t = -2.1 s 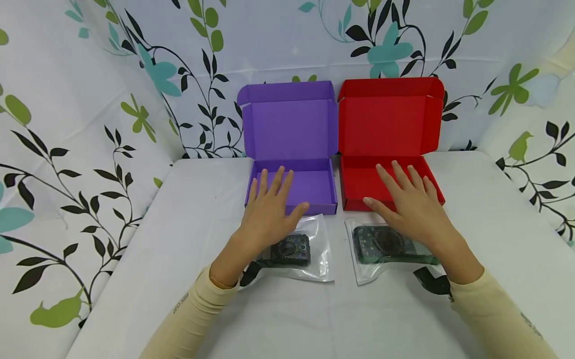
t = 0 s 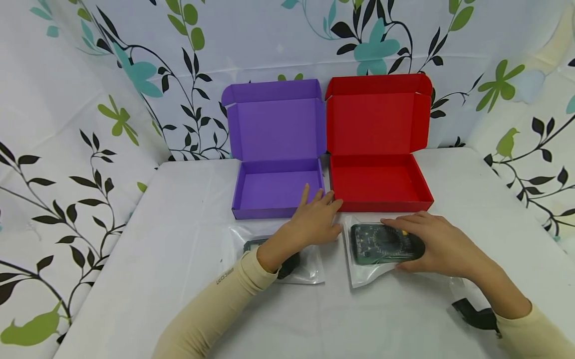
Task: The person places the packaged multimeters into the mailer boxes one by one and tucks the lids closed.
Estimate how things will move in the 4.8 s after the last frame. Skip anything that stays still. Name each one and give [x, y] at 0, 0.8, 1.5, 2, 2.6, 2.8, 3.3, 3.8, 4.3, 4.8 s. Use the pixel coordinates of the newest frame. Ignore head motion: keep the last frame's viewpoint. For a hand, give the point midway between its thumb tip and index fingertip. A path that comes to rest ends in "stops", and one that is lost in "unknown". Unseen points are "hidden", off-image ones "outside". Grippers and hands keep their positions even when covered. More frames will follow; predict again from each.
green multimeter in plastic bag: [392, 244] [394, 191] [385, 169] [379, 165] [374, 171] [373, 173] [369, 180] [367, 183] stops
black multimeter in plastic bag: [278, 261] [278, 261] [278, 261] [278, 261] [278, 261] [278, 261] [278, 261] [278, 261] [278, 261] [265, 254]
left hand: [335, 212] [333, 212] [312, 212] [286, 214] [262, 204] [262, 204] [263, 208] [258, 209] [246, 200] [232, 197]
right hand: [384, 245] [387, 194] [375, 170] [368, 167] [364, 173] [362, 175] [360, 182] [360, 183] [304, 198] [261, 254]

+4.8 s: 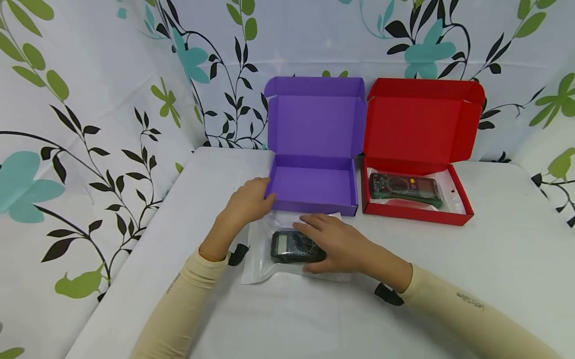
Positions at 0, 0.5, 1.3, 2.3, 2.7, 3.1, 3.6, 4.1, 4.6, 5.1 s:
black multimeter in plastic bag: [298, 247] [298, 247] [302, 258] [303, 253] [301, 255] [306, 258] stops
left hand: [268, 188] [266, 189] [263, 192] [263, 187] [286, 186] [332, 183] [358, 191] [369, 183] [378, 163] [377, 160]
right hand: [294, 247] [292, 249] [294, 256] [296, 251] [298, 254] [339, 225] [411, 189] [444, 175] [463, 150] [466, 145]

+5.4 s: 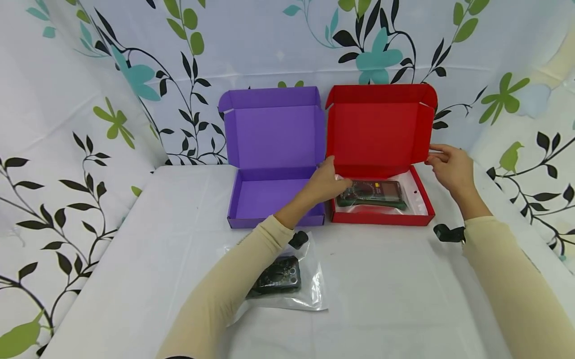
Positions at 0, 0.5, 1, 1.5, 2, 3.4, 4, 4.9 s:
red cardboard mailer box: [379, 156] [380, 157] [384, 164] [384, 170] [385, 174] [384, 181] [383, 183] [382, 190]
left hand: [337, 168] [334, 165] [332, 170] [332, 173] [333, 172] [331, 155] [335, 161] [336, 175]
right hand: [423, 149] [420, 149] [421, 152] [420, 158] [421, 162] [462, 150] [449, 160] [448, 176]

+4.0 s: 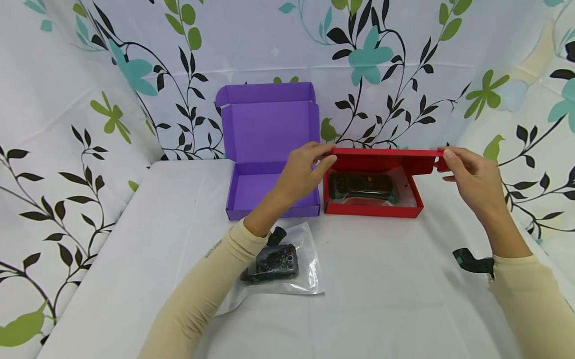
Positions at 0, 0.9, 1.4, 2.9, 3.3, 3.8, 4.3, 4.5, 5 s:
red cardboard mailer box: [376, 172] [375, 177] [374, 176] [373, 183] [371, 184] [371, 186] stops
left hand: [330, 153] [331, 165] [330, 173] [328, 190] [328, 195] [324, 204] [321, 208] [323, 211] [322, 215]
right hand: [436, 151] [436, 165] [434, 172] [430, 186] [427, 190] [424, 197] [422, 202] [422, 204] [421, 208]

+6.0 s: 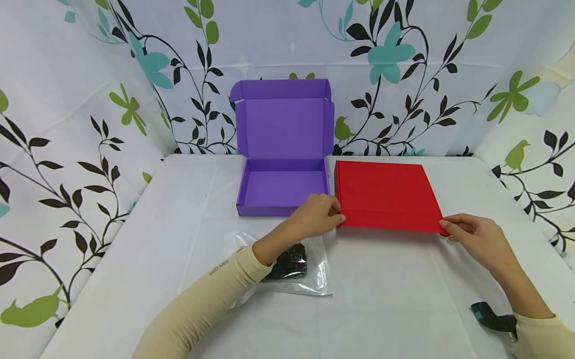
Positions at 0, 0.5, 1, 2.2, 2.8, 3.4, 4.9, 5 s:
red cardboard mailer box: [386, 194] [387, 196] [387, 197] [384, 196] [385, 197] [388, 205] [402, 203] [406, 204]
left hand: [338, 218] [337, 218] [337, 217] [344, 208] [344, 209] [342, 220] [354, 215] [352, 210]
right hand: [435, 221] [434, 222] [433, 222] [419, 212] [417, 214] [419, 222] [441, 222] [447, 223]

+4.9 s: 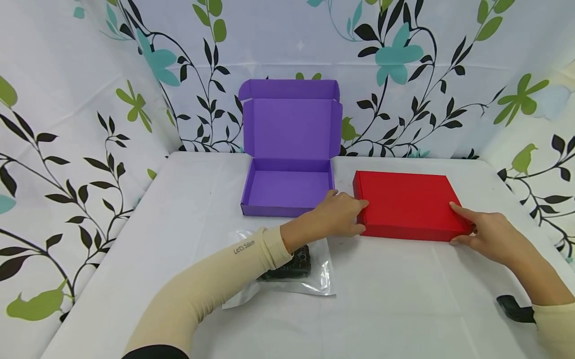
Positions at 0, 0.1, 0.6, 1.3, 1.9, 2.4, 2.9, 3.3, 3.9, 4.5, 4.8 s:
red cardboard mailer box: [410, 204] [414, 205] [447, 207] stops
purple cardboard mailer box: [291, 149] [291, 149] [291, 149] [291, 149] [290, 158] [291, 162] [291, 162] [293, 166] [298, 170] [300, 175] [301, 177]
black multimeter in plastic bag: [285, 267] [285, 267] [285, 267] [285, 267] [280, 264] [280, 267] [280, 268] [280, 272] [296, 245] [300, 234] [303, 231]
left hand: [359, 215] [357, 211] [291, 179] [242, 181] [243, 190] [244, 193] [244, 189] [244, 192] [247, 198] [247, 206] [249, 210]
right hand: [446, 225] [452, 225] [489, 230] [437, 201] [269, 264] [268, 267] [269, 268] [269, 271] [285, 247] [291, 236] [293, 232]

